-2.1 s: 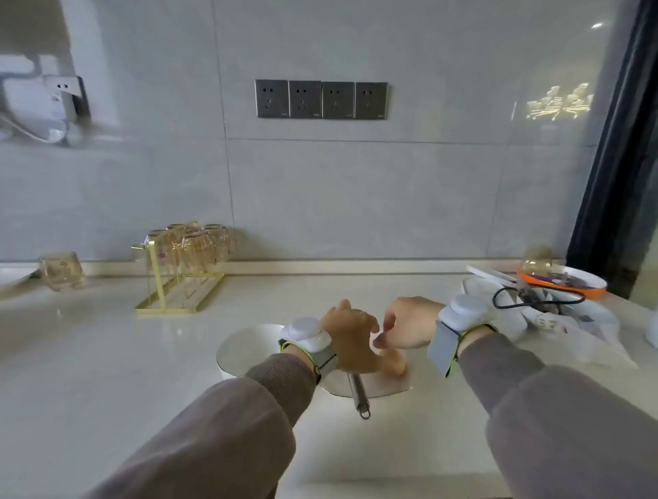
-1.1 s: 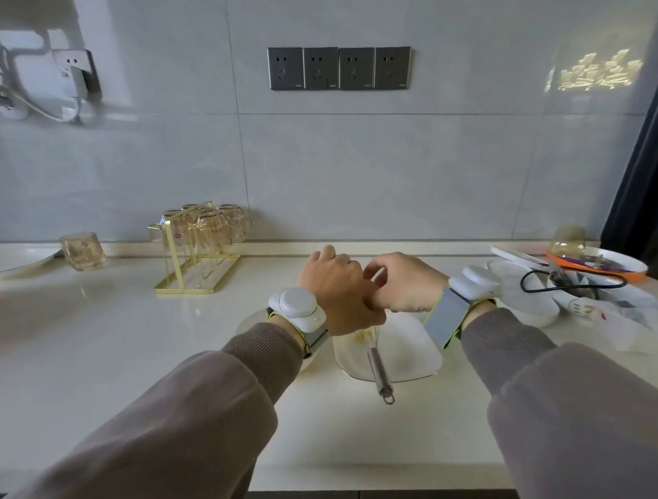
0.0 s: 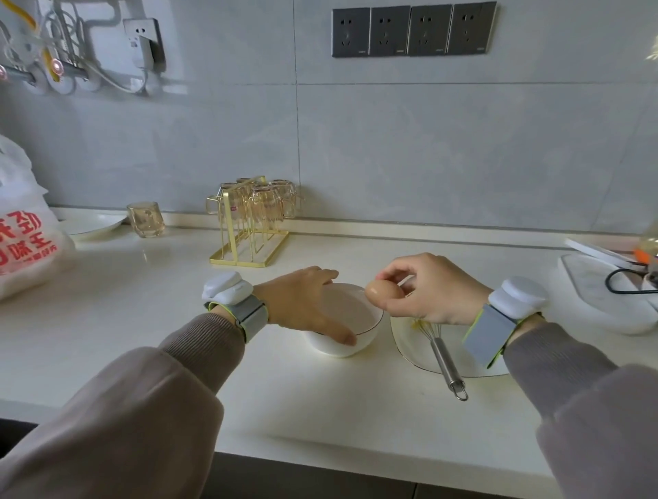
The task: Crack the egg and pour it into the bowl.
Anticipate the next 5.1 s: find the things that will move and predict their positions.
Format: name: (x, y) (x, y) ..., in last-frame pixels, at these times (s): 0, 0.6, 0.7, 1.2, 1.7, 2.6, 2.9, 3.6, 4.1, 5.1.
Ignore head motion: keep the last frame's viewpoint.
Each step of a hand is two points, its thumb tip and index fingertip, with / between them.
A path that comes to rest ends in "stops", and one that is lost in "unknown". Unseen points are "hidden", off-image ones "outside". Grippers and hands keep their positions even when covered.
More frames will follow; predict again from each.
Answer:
brown egg (shell): (383, 293) (380, 293) (375, 282) (336, 283) (339, 281) (330, 284) (332, 286) (340, 273) (333, 285) (329, 288)
left hand: (355, 339)/(337, 278) (354, 337)/(339, 273) (354, 337)/(340, 271) (339, 304)/(336, 265) (338, 298)/(342, 272) (328, 293)/(339, 267) (325, 292)/(346, 269) (333, 279)/(350, 254) (332, 291)/(344, 269) (329, 300)/(340, 278)
right hand: (373, 299)/(376, 289) (375, 304)/(371, 288) (369, 297)/(365, 281) (332, 291)/(329, 273) (342, 297)/(341, 276) (343, 296)/(348, 277) (347, 302)/(342, 281) (347, 295)/(345, 279) stops

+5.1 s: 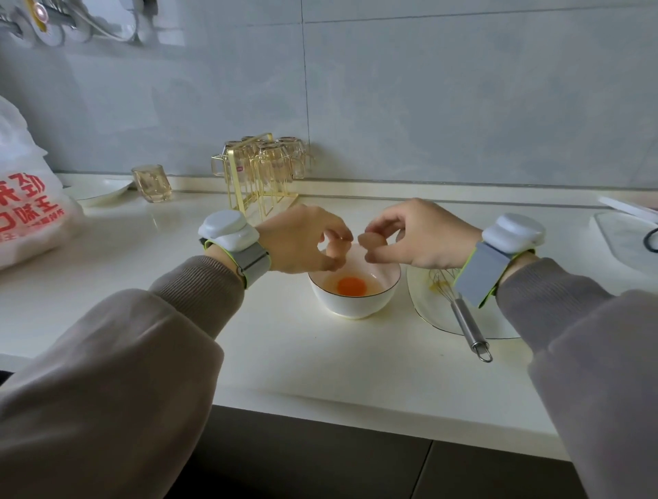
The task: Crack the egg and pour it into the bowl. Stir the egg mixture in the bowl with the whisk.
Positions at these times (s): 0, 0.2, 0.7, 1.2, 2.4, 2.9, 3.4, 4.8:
brown egg (shell): (343, 248) (346, 248) (355, 241) (361, 239) (290, 248) (289, 255) (287, 250) (287, 250)
steel whisk: (462, 313) (462, 313) (462, 313) (462, 313) (462, 313) (462, 313) (462, 310) (385, 202)
white bowl with dark rim: (355, 284) (355, 284) (355, 284) (355, 284) (355, 284) (355, 284) (355, 284) (367, 278)
left hand: (344, 261)/(354, 238) (343, 262)/(353, 240) (351, 254)/(349, 230) (364, 251)/(357, 232) (285, 259)/(289, 236) (296, 261)/(293, 235) (376, 300)/(353, 221) (368, 304)/(358, 214)
right hand: (363, 258)/(363, 240) (364, 258)/(363, 236) (368, 262)/(368, 236) (363, 262)/(365, 233) (363, 240)/(358, 234) (373, 238)/(367, 233) (432, 284)/(461, 287) (380, 179)/(405, 188)

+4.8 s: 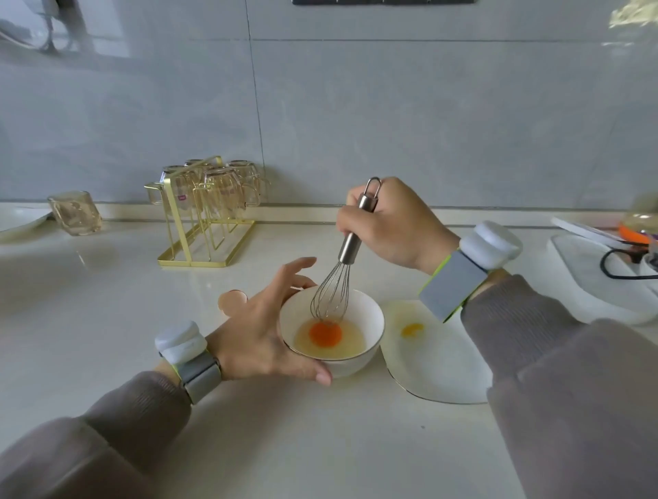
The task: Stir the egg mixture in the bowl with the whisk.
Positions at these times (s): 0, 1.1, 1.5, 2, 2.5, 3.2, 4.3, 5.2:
steel whisk: (347, 255) (339, 279) (352, 278) (339, 283) (345, 287) (344, 282) (339, 290) (338, 287)
right hand: (341, 220)/(370, 231) (336, 248)/(363, 260) (350, 243)/(378, 254) (343, 248)/(369, 263) (347, 249)/(376, 262) (350, 244)/(384, 261) (338, 247)/(372, 264) (335, 243)/(364, 264)

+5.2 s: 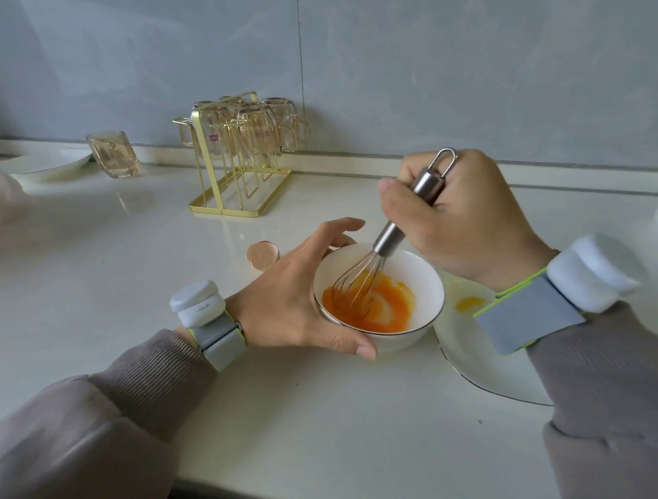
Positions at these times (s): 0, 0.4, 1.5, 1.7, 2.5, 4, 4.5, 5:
steel whisk: (388, 241) (388, 240) (408, 238) (393, 246) (420, 242) (416, 242) (445, 245) (457, 258)
right hand: (388, 185)/(423, 215) (392, 186)/(431, 213) (407, 187)/(440, 212) (391, 191)/(425, 218) (411, 193)/(434, 216) (404, 203)/(436, 226) (448, 234)/(454, 242) (452, 226)/(473, 249)

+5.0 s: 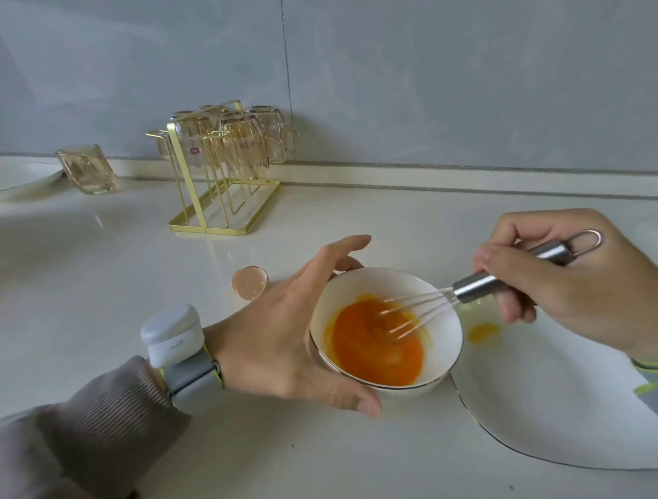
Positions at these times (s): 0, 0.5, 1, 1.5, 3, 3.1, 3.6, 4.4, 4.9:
steel whisk: (473, 288) (471, 284) (469, 290) (474, 293) (473, 294) (473, 299) (474, 303) (470, 292) (471, 290)
right hand: (465, 251)/(493, 278) (480, 241)/(499, 282) (476, 244)/(493, 287) (478, 240)/(486, 283) (473, 241)/(491, 281) (476, 240)/(490, 284) (477, 240)/(491, 284) (476, 236)/(492, 282) (479, 235)/(493, 280)

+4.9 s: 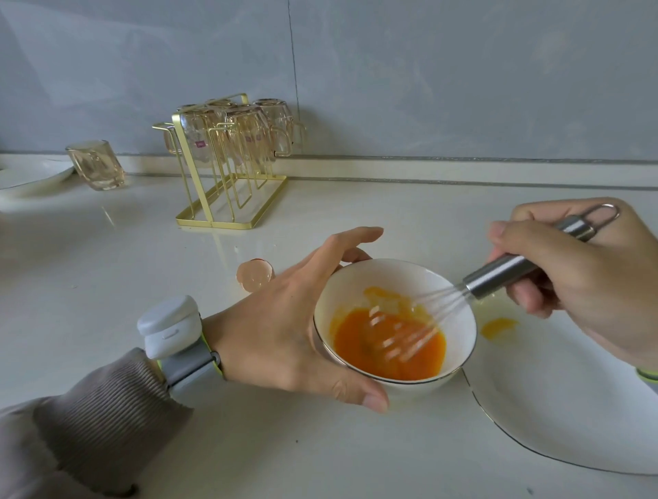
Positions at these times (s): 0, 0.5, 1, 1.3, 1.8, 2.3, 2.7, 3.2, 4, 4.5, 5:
steel whisk: (483, 282) (477, 283) (482, 278) (485, 271) (488, 282) (495, 276) (490, 264) (486, 274) (479, 293) (475, 280) (483, 290)
right hand: (493, 224)/(507, 272) (487, 225)/(502, 273) (490, 222)/(505, 268) (492, 220)/(505, 266) (496, 229)/(517, 274) (503, 227)/(516, 267) (506, 211)/(495, 254) (502, 224)/(507, 270) (480, 232)/(497, 274) (483, 231)/(509, 275) (492, 232)/(515, 277)

